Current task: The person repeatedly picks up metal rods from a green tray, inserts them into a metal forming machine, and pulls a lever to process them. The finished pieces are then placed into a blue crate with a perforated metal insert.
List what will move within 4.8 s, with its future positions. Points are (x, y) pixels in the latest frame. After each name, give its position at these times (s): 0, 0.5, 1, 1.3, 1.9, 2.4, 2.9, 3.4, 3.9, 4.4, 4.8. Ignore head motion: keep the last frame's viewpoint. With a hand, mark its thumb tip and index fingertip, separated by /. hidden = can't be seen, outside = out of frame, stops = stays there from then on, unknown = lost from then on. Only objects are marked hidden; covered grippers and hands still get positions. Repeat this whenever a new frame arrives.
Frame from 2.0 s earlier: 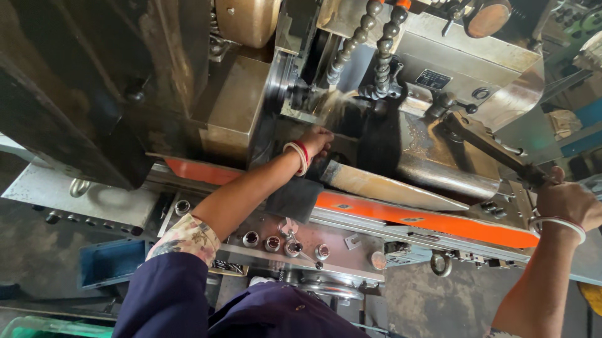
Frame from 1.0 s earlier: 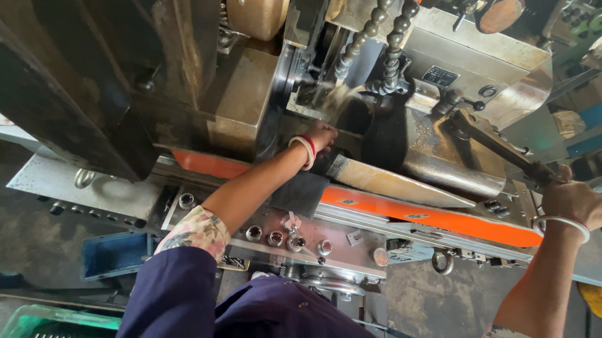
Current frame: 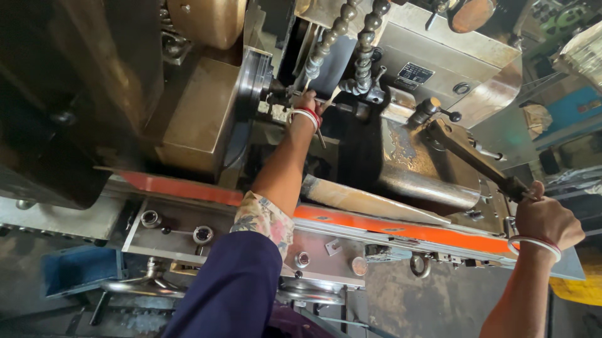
thin steel rod: (327, 103) (319, 100) (318, 100) (317, 99) (315, 115) (307, 124) (306, 109) (310, 104) (310, 116) (237, 187) (154, 269)
thin steel rod: (320, 137) (319, 134) (320, 133) (319, 132) (325, 125) (317, 132) (306, 103) (315, 99) (308, 95) stops
small metal rod clamp: hidden (292, 95) (294, 92) (292, 94) (290, 100) (283, 115) (281, 106) (284, 107) (284, 110) (143, 153) (22, 295)
left hand: (316, 83)/(316, 97) (303, 78)/(316, 88) (301, 82)/(315, 88) (297, 79)/(314, 88) (298, 91)/(311, 91) (298, 102)/(303, 104) (295, 82)/(296, 83) (292, 83)/(292, 81) (304, 91)/(304, 89) (162, 159)/(135, 144) (22, 304)/(6, 308)
right hand: (540, 184)/(539, 214) (541, 188)/(543, 216) (542, 187)/(542, 213) (542, 190)/(545, 216) (535, 197)/(533, 223) (547, 181)/(543, 203) (549, 181)/(546, 202) (539, 191)/(542, 226) (494, 219)/(527, 204) (182, 244)/(181, 224) (118, 299)/(135, 286)

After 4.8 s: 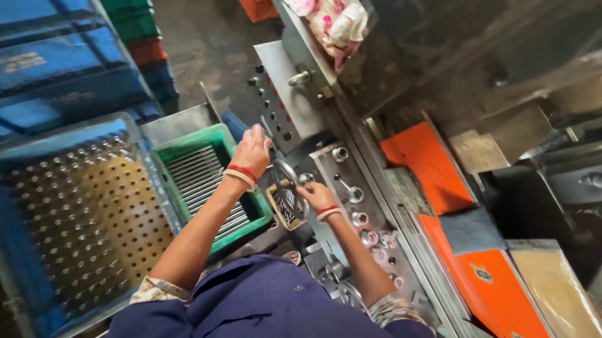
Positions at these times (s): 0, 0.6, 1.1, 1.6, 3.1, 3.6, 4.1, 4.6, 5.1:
thin steel rod: (350, 193) (211, 183) (192, 200) (178, 193) hidden hidden hidden hidden hidden
thin steel rod: hidden hidden hidden hidden hidden hidden (175, 178) (220, 203) (241, 219)
small metal rod clamp: (266, 134) (212, 153) (192, 163) (180, 168) (110, 165) (118, 167) (127, 168) (204, 182) (228, 189)
small metal hex key: hidden (234, 157) (226, 164) (203, 168) (227, 203) (229, 217) (213, 174) hidden hidden
left hand: (268, 140)/(261, 134) (223, 141)/(221, 153) (201, 151)/(202, 168) (188, 152)/(188, 169) (122, 153)/(126, 162) (132, 154)/(130, 154) (143, 169)/(146, 172) (203, 174)/(208, 180) (243, 188)/(242, 185)
right hand: (294, 185)/(302, 188) (242, 155)/(239, 172) (230, 161)/(227, 174) (214, 167)/(215, 183) (232, 207)/(232, 206) (231, 223)/(232, 221) (211, 192)/(212, 180) (239, 219)/(248, 222) (242, 243)/(250, 243)

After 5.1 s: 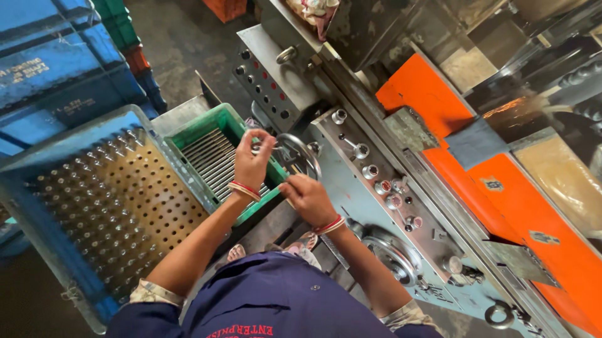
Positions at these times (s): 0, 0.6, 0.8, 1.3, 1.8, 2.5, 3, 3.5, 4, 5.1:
thin steel rod: (275, 169) (245, 196) (237, 203) (218, 191) (204, 182) (474, 86) (480, 140) (494, 149) (506, 142) (505, 140)
small metal rod clamp: (257, 145) (269, 157) (267, 157) (260, 154) (199, 172) hidden hidden hidden hidden (507, 97)
left hand: (271, 140)/(268, 140) (275, 155)/(270, 170) (275, 157)/(270, 173) (277, 145)/(271, 164) (197, 156)/(198, 161) (510, 47)/(507, 52) (522, 107)/(522, 108) (534, 110)/(531, 114) (532, 97)/(530, 102) (529, 92)/(533, 102)
right hand: (281, 188)/(287, 189) (288, 180)/(288, 172) (288, 183)/(286, 175) (283, 187)/(293, 209) (357, 240)/(363, 252) outside outside outside outside outside

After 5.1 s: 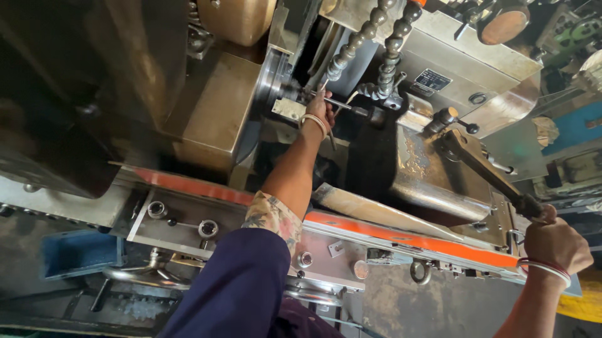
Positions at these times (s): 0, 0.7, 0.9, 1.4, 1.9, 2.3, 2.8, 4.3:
thin steel rod: (333, 101) (332, 104) (326, 122) (319, 125) (318, 104) (321, 104) (330, 130) hidden
thin steel rod: (331, 137) (329, 134) (337, 134) (334, 138) (330, 102) (333, 100) (348, 108) hidden
small metal rod clamp: (308, 94) (309, 94) (302, 108) (303, 109) (297, 105) (297, 105) (316, 98) outside
left hand: (322, 80)/(331, 88) (310, 82)/(316, 84) (317, 100)/(324, 96) (312, 101)/(319, 101) (310, 86)/(309, 84) (308, 84)/(307, 84) (344, 104)/(342, 84) outside
right hand: (553, 210)/(546, 233) (535, 221)/(534, 236) (555, 211)/(550, 229) (559, 204)/(549, 217) (561, 205)/(551, 219) (543, 218)/(552, 242) (394, 251)/(394, 252) outside

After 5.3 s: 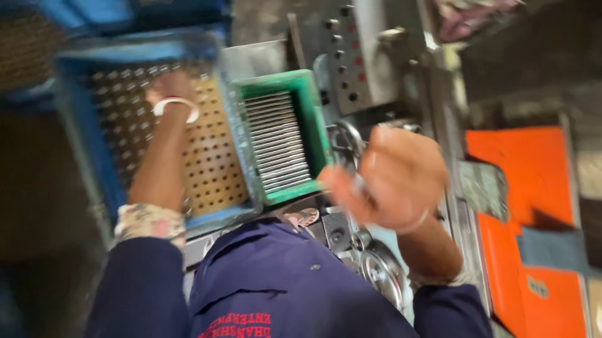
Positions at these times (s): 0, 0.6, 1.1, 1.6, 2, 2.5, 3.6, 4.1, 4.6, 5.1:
thin steel rod: hidden hidden hidden (233, 111) (277, 159) (296, 181) (266, 197) (268, 172) (270, 153) (582, 203)
small metal rod clamp: hidden hidden hidden (191, 100) (244, 139) (294, 143) (300, 172) (310, 153) (277, 130) hidden
small metal hex key: hidden hidden hidden hidden hidden hidden (311, 195) (325, 181) hidden hidden
left hand: (183, 86)/(178, 89) (151, 77)/(143, 71) (153, 79)/(140, 76) (203, 104)/(200, 105) (244, 122)/(250, 139) (290, 133)/(296, 142) (317, 167)/(306, 181) (325, 151)/(322, 160) (286, 116)/(287, 117) outside

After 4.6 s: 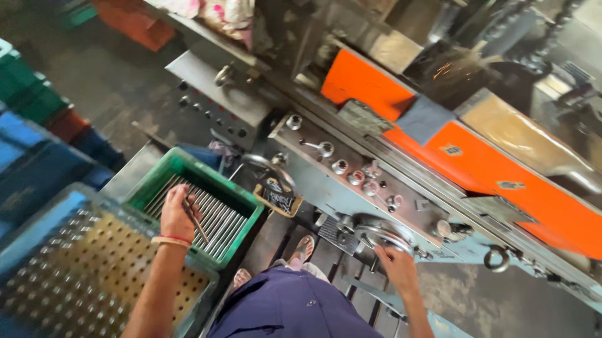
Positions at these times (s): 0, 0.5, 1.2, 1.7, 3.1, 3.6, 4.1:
thin steel rod: (196, 222) (379, 72) (421, 117) hidden (453, 103) (451, 102) (449, 101)
left hand: (183, 186)/(185, 186) (401, 31)/(404, 33) (458, 86)/(455, 88) (451, 105)/(447, 107) (466, 52)/(466, 63) (463, 51)/(468, 60) (453, 50)/(452, 62)
right hand: (379, 248)/(384, 255) (565, 212)/(571, 215) outside outside outside outside outside

